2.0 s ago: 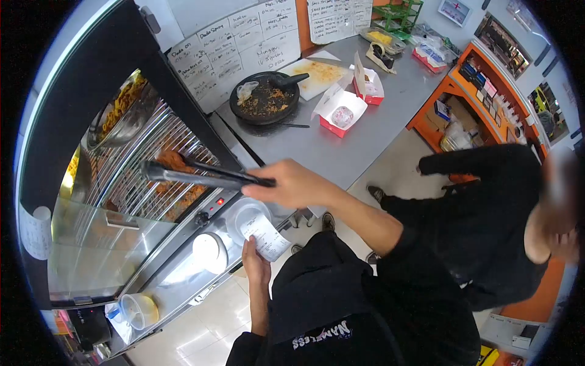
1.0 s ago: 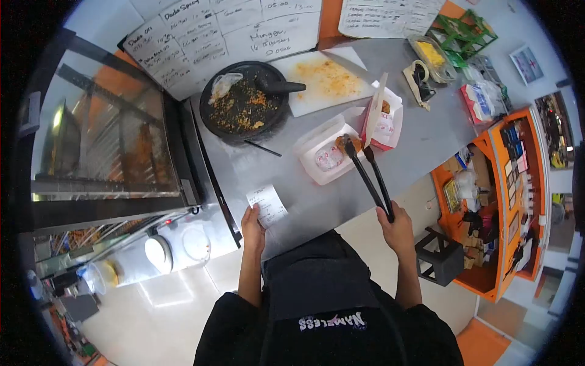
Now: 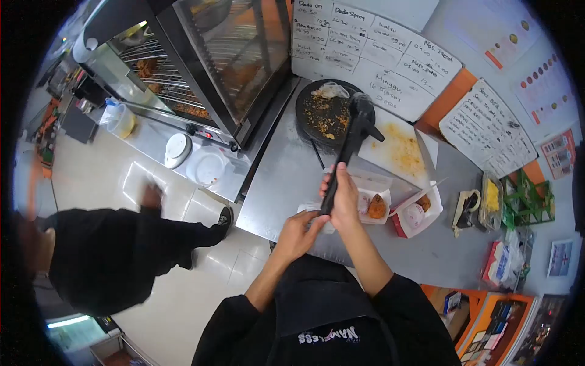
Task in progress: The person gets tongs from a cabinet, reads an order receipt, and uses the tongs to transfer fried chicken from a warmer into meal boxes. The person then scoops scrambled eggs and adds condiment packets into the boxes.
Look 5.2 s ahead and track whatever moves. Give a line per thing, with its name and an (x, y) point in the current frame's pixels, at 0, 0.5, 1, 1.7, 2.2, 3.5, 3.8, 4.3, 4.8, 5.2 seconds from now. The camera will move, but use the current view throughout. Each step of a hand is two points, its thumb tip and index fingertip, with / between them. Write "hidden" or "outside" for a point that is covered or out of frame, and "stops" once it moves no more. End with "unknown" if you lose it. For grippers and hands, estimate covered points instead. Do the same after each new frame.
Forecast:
black tongs: (346, 154) (310, 120) (321, 126) stops
white paper receipt: (315, 216) (286, 220) (274, 217) (371, 252) (391, 247) (396, 243) (396, 247) (398, 249) stops
left hand: (325, 220)/(321, 218) (283, 222)/(283, 216) (269, 227)/(259, 197) (374, 250)/(376, 232) (393, 240)/(383, 230) (399, 258)/(392, 252) (398, 256)/(392, 248) (399, 264)/(392, 254) (399, 267)/(401, 258) (467, 253)/(470, 247)
right hand: (343, 164)/(332, 170) (297, 136)/(317, 139) (299, 183)/(310, 169) (404, 244)/(410, 233) (408, 235)/(406, 233) (412, 231)/(410, 227) (408, 234)/(406, 230) (422, 284)/(420, 282) (462, 277)/(460, 276) (489, 218)/(490, 221)

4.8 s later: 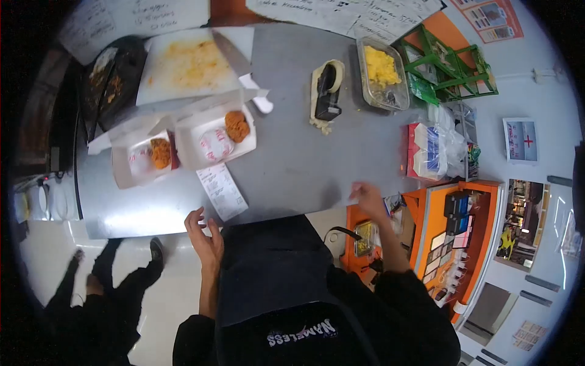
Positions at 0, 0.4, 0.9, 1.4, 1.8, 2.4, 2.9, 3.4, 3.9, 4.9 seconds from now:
clear tub of scrambled eggs: (382, 73) (382, 73) (385, 73) (383, 86) (381, 87) (384, 87) (384, 86) (384, 87) (383, 89) (376, 90)
metal scoop: (388, 95) (396, 89) (399, 90) (390, 94) (389, 106) (405, 108) (397, 96) (396, 106) (390, 118) (382, 113)
left hand: (210, 220)/(203, 208) (336, 158)/(338, 147) (374, 96)/(364, 80) (372, 114)/(359, 98) (368, 112)/(356, 97) (376, 119)/(362, 100) (376, 120)/(361, 101) (376, 120)/(361, 101) (376, 121)/(363, 103) (376, 125)/(366, 103)
right hand: (356, 190)/(353, 189) (383, 95)/(389, 99) (393, 104)/(393, 102) (384, 108)/(383, 108) (385, 112)/(379, 109) (403, 125)/(400, 117) (396, 116)/(392, 107) (400, 124)/(394, 115) (388, 119)/(384, 121) (386, 112)/(388, 113)

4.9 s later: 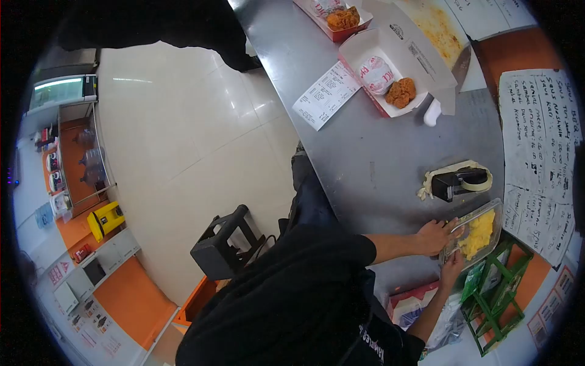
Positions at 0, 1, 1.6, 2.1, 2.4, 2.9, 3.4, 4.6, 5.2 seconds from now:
metal scoop: (456, 249) hidden (456, 262) (454, 262) (455, 264) (473, 212) (407, 63) (464, 267) (477, 245)
portion of scrambled eggs: hidden hidden (453, 257) (454, 259) (456, 262) (470, 208) (405, 73) (361, 52) (361, 52)
left hand: (442, 247)/(461, 228) (446, 245)/(465, 234) (446, 253)/(464, 247) (445, 256)/(468, 247) (444, 258)/(466, 247) (399, 169)/(407, 156) (366, 70)/(363, 63) (432, 232)/(449, 228) (452, 239)/(457, 223)
right hand: (453, 253)/(451, 255) (450, 266)/(453, 257) (443, 278)/(443, 271) (450, 277)/(450, 276) (449, 280)/(450, 278) (467, 239)/(463, 232) (414, 95)/(412, 92) (450, 280)/(453, 275) (457, 261)/(469, 256)

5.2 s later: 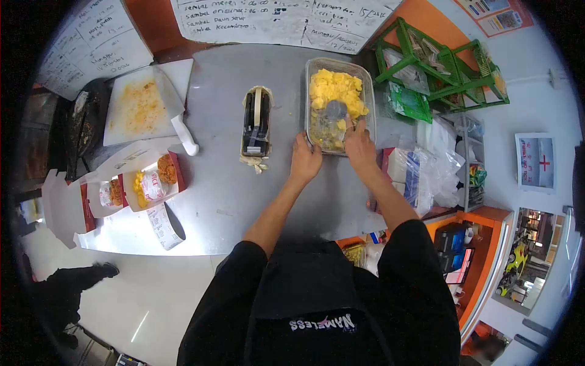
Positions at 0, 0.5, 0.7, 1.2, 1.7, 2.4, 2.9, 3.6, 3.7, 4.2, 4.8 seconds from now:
metal scoop: (335, 112) (340, 138) (340, 137) (336, 131) (340, 126) (347, 141) (343, 150) hidden hidden hidden hidden
left hand: (316, 144)/(303, 131) (314, 146)/(302, 133) (315, 147)/(303, 133) (316, 146)/(302, 137) (306, 141)/(293, 128) (309, 141)/(297, 128) (260, 283)/(265, 277) (159, 246)/(162, 245) (162, 236)/(166, 240) (165, 250)/(167, 256) (169, 254)/(172, 258)
right hand: (350, 137)/(352, 119) (352, 148)/(349, 142) (354, 150)/(349, 139) (341, 147)/(341, 147) (340, 147)/(339, 139) (335, 169)/(350, 149) (304, 297)/(304, 292) (244, 278)/(255, 283) (191, 242)/(204, 249) (154, 195)/(160, 199) (166, 221)/(173, 224)

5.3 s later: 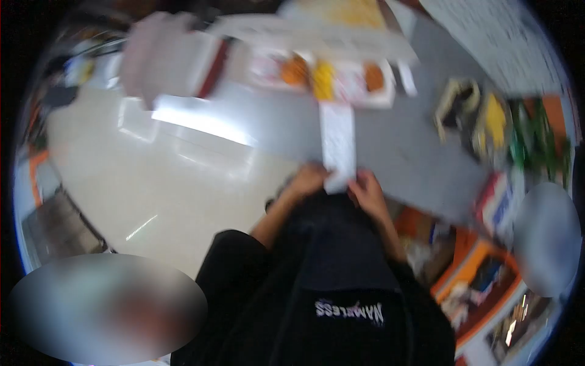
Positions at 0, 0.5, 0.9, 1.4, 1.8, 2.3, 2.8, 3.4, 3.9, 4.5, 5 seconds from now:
white paper receipt: (338, 146) (316, 158) (263, 146) (98, 119) (93, 115) (96, 120) (46, 174) outside outside (305, 181) (336, 159)
white paper receipt: hidden hidden hidden hidden hidden hidden hidden (192, 270) (261, 277) hidden hidden
left hand: (331, 177)/(325, 178) (331, 157)/(331, 158) (228, 124)/(235, 108) unknown
right hand: (351, 183)/(355, 178) (332, 198)/(332, 199) (296, 169)/(298, 160) (92, 118)/(97, 109) (87, 117)/(95, 109) (90, 118)/(97, 112) (35, 199)/(35, 179) outside outside (311, 179)/(324, 173) (337, 157)/(351, 152)

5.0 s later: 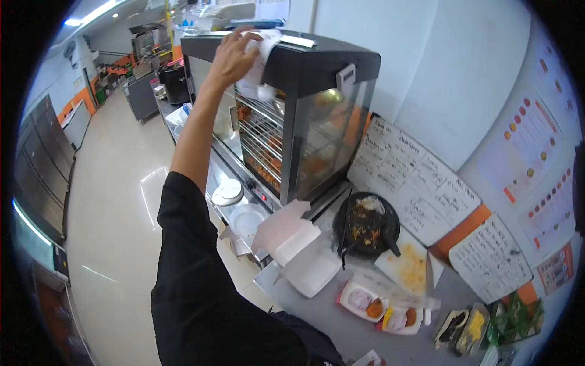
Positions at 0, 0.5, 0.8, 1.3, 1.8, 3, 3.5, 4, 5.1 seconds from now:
white paper receipt: (368, 360) (371, 356) (373, 363) (377, 360) (257, 324) (173, 246) (170, 255) (150, 261) (148, 255)
white paper receipt: (258, 64) (204, 236) (204, 236) (204, 236) (204, 236) (204, 236) (182, 227) (285, 49) (231, 95)
left hand: (255, 48)/(259, 36) (259, 54)/(258, 44) (234, 149)/(217, 152) (223, 194)/(210, 193) (219, 309)/(222, 308) (172, 247)/(172, 249) (168, 254)/(170, 256) (147, 260)/(150, 261) (145, 253)/(149, 255)
right hand: (370, 359)/(379, 357) (370, 360)/(380, 359) (378, 364)/(386, 362) (370, 360)/(375, 359) (256, 318)/(260, 317) (181, 230)/(181, 221) (161, 224)/(160, 217) (204, 50)/(218, 38) (241, 48)/(251, 39)

